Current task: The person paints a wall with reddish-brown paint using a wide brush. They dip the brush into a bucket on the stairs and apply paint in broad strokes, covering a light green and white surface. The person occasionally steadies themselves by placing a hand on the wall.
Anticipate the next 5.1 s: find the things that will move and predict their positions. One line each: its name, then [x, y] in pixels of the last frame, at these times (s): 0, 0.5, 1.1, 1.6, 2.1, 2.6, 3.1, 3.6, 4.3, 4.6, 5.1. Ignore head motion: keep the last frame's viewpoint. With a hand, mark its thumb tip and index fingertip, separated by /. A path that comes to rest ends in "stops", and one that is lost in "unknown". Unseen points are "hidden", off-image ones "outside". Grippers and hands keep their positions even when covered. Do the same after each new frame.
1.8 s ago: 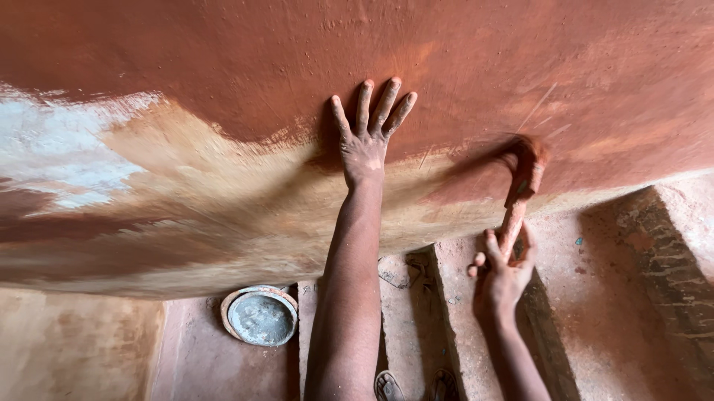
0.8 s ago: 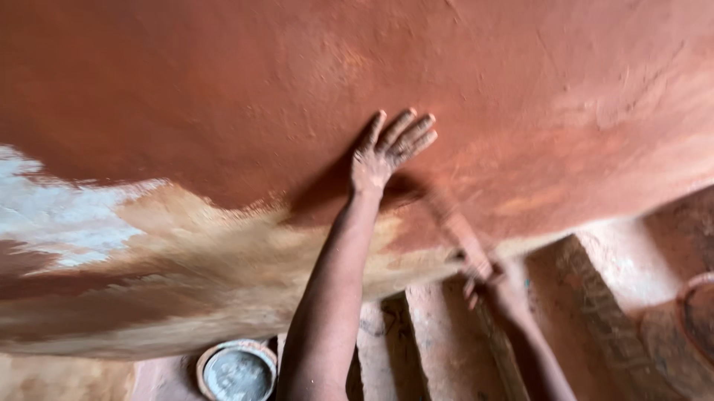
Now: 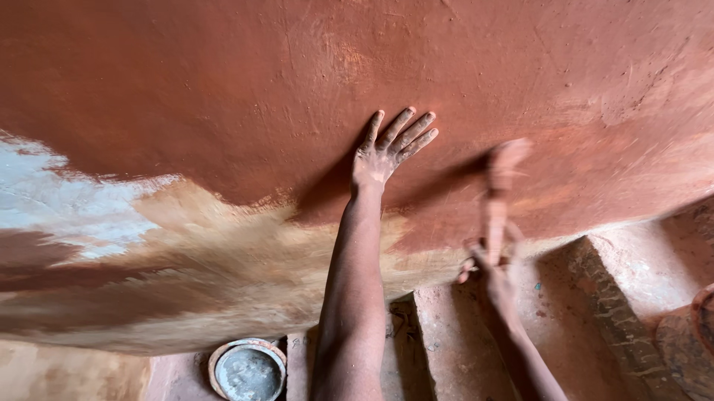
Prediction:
wide paint brush: [499, 189] [531, 197] [515, 205] [531, 206] [515, 201] [544, 194] outside outside outside outside outside
reddish-brown paint bucket: [692, 345] [692, 345] [692, 345] [692, 345] [692, 345] [692, 345] [692, 345] [692, 345] outside outside [636, 366]
left hand: [364, 141]/[435, 129] [371, 137]/[435, 126] [365, 137]/[438, 131] [371, 137]/[435, 131] [388, 148]/[434, 134] [444, 153]/[487, 134] [477, 166]/[505, 123] [607, 308]/[590, 276] [625, 302]/[605, 322] [590, 297]/[576, 316] [521, 302]/[511, 322]
right hand: [474, 248]/[500, 222] [509, 250]/[532, 227] [491, 254]/[515, 230] [510, 256]/[529, 234] [518, 256]/[533, 227] [555, 241]/[565, 214] outside outside outside outside outside

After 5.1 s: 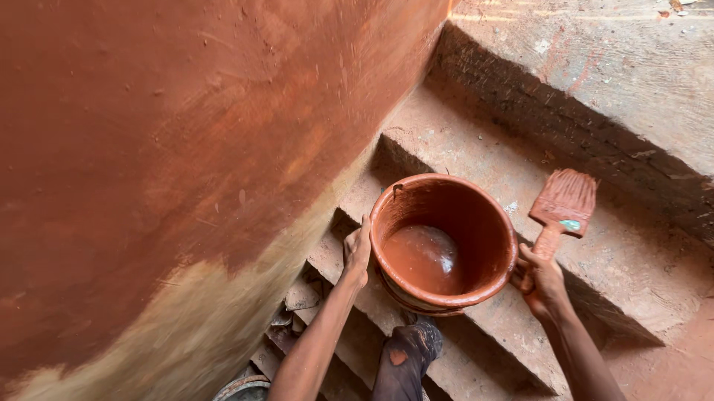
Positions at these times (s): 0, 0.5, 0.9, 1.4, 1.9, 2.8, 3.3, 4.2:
wide paint brush: [558, 218] [538, 209] [550, 222] [433, 260] [441, 273] [479, 288] [532, 325] [485, 311]
left hand: [365, 217]/[370, 240] [372, 251]/[374, 255] [376, 256]/[376, 257] [361, 276]/[363, 273] [288, 327]/[293, 321] [281, 344]/[282, 338] [319, 325]/[319, 316] [301, 324]/[300, 316]
right hand: [523, 246]/[522, 246] [511, 243]/[510, 244] [519, 257]/[536, 248] [446, 260]/[451, 256] [449, 266]/[458, 259] [436, 311]/[443, 312] [500, 337]/[492, 331] [512, 378]/[498, 366]

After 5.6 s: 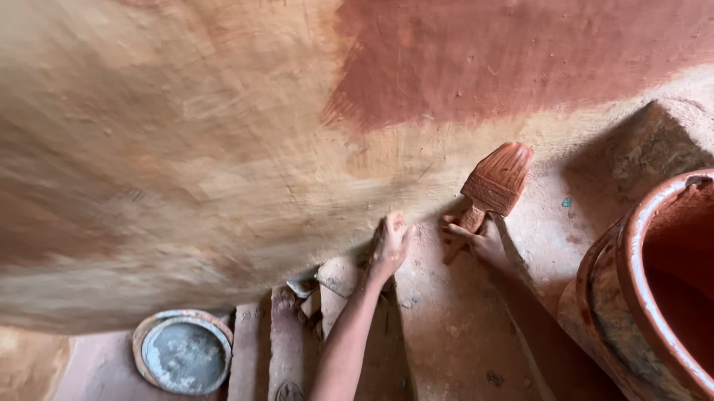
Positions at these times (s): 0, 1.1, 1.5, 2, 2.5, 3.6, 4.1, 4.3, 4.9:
wide paint brush: [490, 192] [445, 191] [425, 193] [454, 189] [436, 188] [421, 193] [436, 188] [441, 192] [432, 181]
left hand: [411, 218]/[399, 203] [411, 228]/[400, 215] [405, 218]/[398, 209] [387, 215]/[373, 208] [379, 206]/[362, 199] [385, 212]/[371, 203] [387, 213]/[374, 203] [388, 212]/[374, 202] [356, 161]/[392, 130]
right hand: [453, 221]/[458, 207] [437, 224]/[439, 226] [415, 217]/[416, 220] [448, 216]/[454, 215] [450, 216]/[452, 206] [431, 230]/[438, 205] [441, 226]/[450, 200] [460, 213]/[461, 206] [437, 224]/[449, 195]

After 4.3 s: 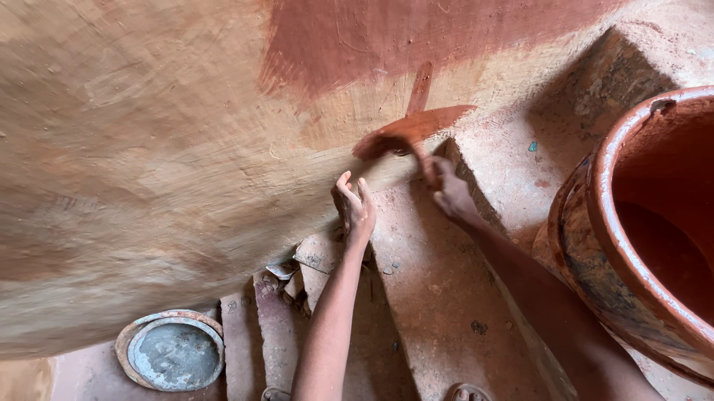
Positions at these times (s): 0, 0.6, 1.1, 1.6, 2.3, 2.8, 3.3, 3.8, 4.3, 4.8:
wide paint brush: [415, 153] [403, 142] [374, 138] [374, 135] [386, 124] [371, 128] [423, 92] [294, 10] [192, 58] [228, 39]
left hand: [362, 182]/[346, 173] [317, 130]/[351, 90] [285, 104]/[330, 46] [293, 111]/[334, 55] [297, 112]/[336, 55] [302, 114]/[336, 57] [391, 106]/[394, 124] [302, 70]/[297, 38] [209, 109]/[202, 80] [259, 95]/[238, 65]
right hand: [437, 171]/[437, 164] [414, 186]/[423, 154] [390, 182]/[397, 145] [380, 183]/[392, 149] [388, 155]/[401, 128] [383, 174]/[389, 135] [408, 123]/[434, 102] [319, 55]/[323, 32] [202, 87]/[218, 67] outside/[325, 13]

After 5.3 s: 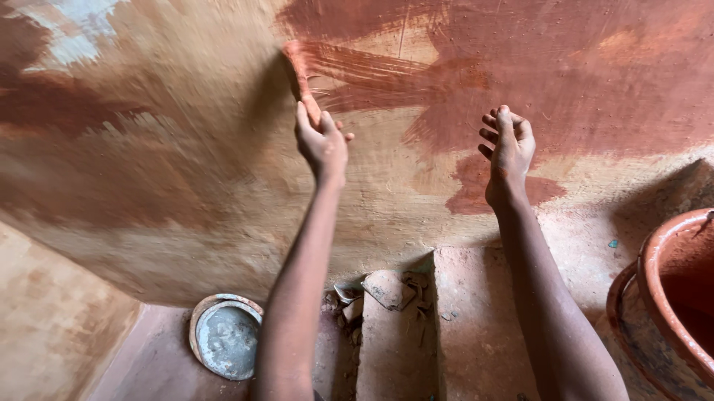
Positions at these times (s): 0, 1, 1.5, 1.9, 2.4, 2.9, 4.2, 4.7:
wide paint brush: [303, 86] [411, 81] [309, 43] [416, 95] [424, 94] [372, 28] [351, 82] [426, 73]
left hand: [326, 114]/[306, 96] [413, 129]/[410, 111] [330, 77]/[312, 57] [409, 105]/[396, 131] [407, 126]/[413, 134] [366, 83]/[367, 42] [359, 109]/[356, 99] [431, 106]/[413, 71]
right hand: [503, 111]/[496, 117] [471, 109]/[468, 111] [483, 104]/[482, 105] [480, 105]/[479, 106] [475, 107]/[474, 109] [490, 104]/[490, 106] [467, 107]/[467, 105] [474, 111]/[475, 111]

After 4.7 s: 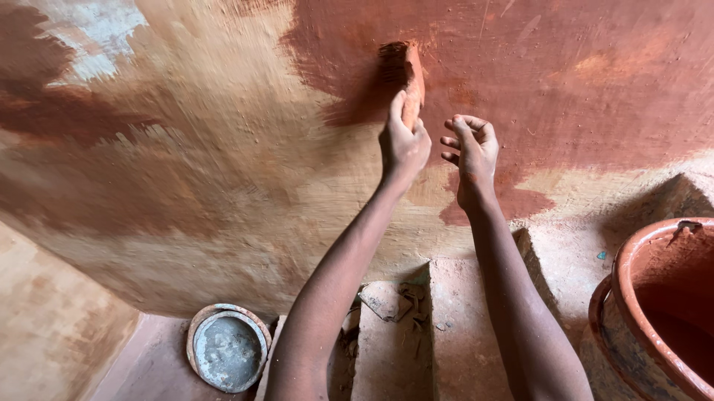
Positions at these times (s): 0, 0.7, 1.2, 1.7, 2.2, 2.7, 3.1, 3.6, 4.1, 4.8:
wide paint brush: [414, 86] [456, 83] [352, 110] [442, 53] [474, 52] [398, 81] [386, 101] [375, 177] [437, 193] [447, 194]
left hand: [419, 116]/[402, 83] [405, 141]/[402, 120] [336, 114]/[322, 100] [321, 131]/[310, 120] [351, 130]/[339, 117] [357, 135]/[344, 122] [376, 120]/[393, 136] [368, 194]/[376, 202] [447, 234]/[435, 216] [417, 203]/[408, 186]
right hand: [459, 120]/[461, 120] [465, 112]/[484, 98] [371, 144]/[374, 120] [444, 103]/[449, 86] [466, 94]/[484, 74] [416, 117]/[419, 103] [381, 147]/[382, 115] [400, 182]/[401, 172] [436, 215]/[438, 232] [456, 223]/[459, 205]

